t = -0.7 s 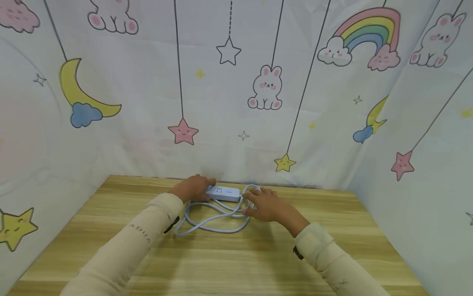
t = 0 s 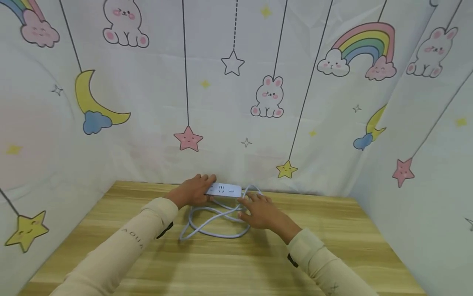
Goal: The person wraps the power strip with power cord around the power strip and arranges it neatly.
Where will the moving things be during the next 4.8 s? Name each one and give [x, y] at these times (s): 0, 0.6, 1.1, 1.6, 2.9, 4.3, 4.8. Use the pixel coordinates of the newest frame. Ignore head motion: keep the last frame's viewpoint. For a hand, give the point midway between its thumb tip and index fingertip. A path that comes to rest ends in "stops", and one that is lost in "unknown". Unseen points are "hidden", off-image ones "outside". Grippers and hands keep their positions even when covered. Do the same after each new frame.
white power strip with cord: [222, 190] [218, 172] [214, 153] [227, 147] [235, 155] [228, 174] [232, 177]
left hand: [210, 190] [206, 177] [203, 160] [216, 153] [225, 164] [226, 166] [222, 158]
right hand: [235, 205] [236, 206] [235, 202] [242, 163] [230, 164] [223, 186] [218, 189]

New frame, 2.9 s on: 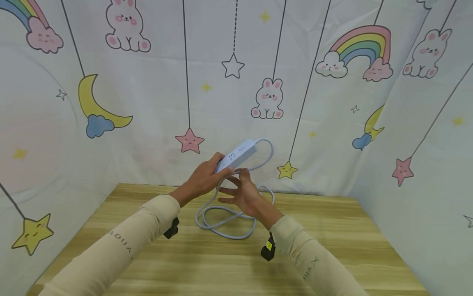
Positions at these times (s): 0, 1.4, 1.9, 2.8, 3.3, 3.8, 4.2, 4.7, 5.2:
white power strip with cord: [236, 156] [229, 175] [233, 178] [225, 168] [217, 172] [215, 186] [223, 197] [229, 204] [233, 197]
left hand: [226, 165] [227, 167] [223, 160] [208, 158] [201, 165] [206, 182] [213, 191] [216, 196] [217, 185]
right hand: [231, 165] [224, 187] [220, 190] [222, 198] [227, 202] [228, 196] [228, 194] [227, 192] [227, 181]

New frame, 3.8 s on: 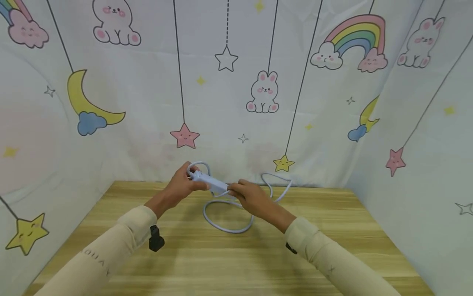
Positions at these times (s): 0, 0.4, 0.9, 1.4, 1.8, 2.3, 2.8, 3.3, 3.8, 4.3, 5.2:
white power strip with cord: [211, 182] [220, 193] [226, 199] [230, 192] [235, 180] [226, 159] [207, 154] [207, 164] [219, 183] [230, 193] [228, 176]
left hand: [202, 178] [210, 187] [212, 192] [213, 181] [216, 170] [207, 156] [190, 153] [194, 161] [211, 179] [220, 185] [208, 169]
right hand: [225, 192] [225, 190] [224, 188] [223, 177] [229, 169] [231, 181] [228, 195] [234, 199] [229, 194] [228, 182] unknown

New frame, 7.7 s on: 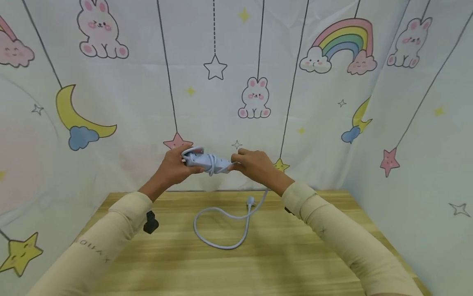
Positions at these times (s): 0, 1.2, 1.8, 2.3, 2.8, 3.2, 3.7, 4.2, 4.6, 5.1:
white power strip with cord: [211, 163] [220, 154] [223, 150] [210, 143] [205, 144] [208, 163] [211, 183] [212, 178] [211, 182] [218, 187]
left hand: [199, 159] [201, 152] [203, 149] [191, 143] [188, 144] [198, 163] [204, 179] [205, 174] [205, 178] [206, 181]
right hand: [228, 168] [223, 151] [217, 160] [228, 166] [221, 179] [219, 182] [219, 183] [220, 177] [214, 182] [216, 178]

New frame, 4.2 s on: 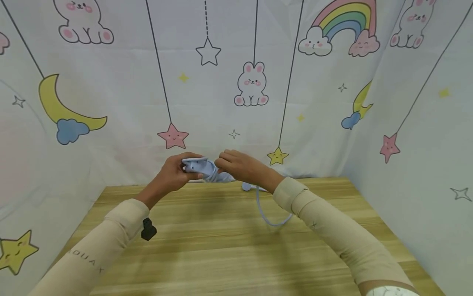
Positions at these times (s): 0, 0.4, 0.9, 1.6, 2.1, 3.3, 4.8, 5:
white power strip with cord: [208, 170] [208, 174] [215, 180] [214, 180] [219, 156] [202, 157] [229, 156] [221, 149]
left hand: [201, 167] [202, 170] [203, 174] [195, 171] [197, 152] [191, 155] [205, 151] [199, 147]
right hand: [217, 170] [211, 175] [213, 171] [214, 167] [218, 168] [222, 209] unknown

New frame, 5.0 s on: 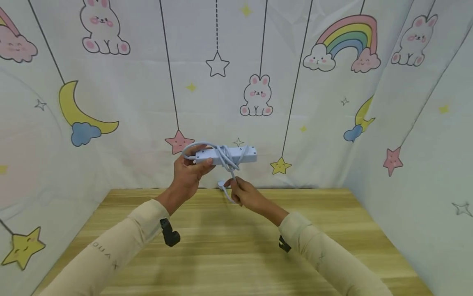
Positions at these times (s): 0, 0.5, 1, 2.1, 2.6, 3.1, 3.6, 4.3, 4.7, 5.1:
white power strip with cord: [226, 155] [222, 157] [219, 163] [209, 153] [223, 186] [233, 202] [232, 176] [231, 182] [229, 189] [228, 183]
left hand: [205, 153] [202, 155] [202, 158] [197, 153] [211, 176] [219, 185] [212, 165] [213, 177] [218, 193] [214, 189]
right hand: [224, 184] [219, 197] [223, 200] [232, 183] [226, 181] [227, 178] [227, 175] [226, 193] [223, 194] [221, 194]

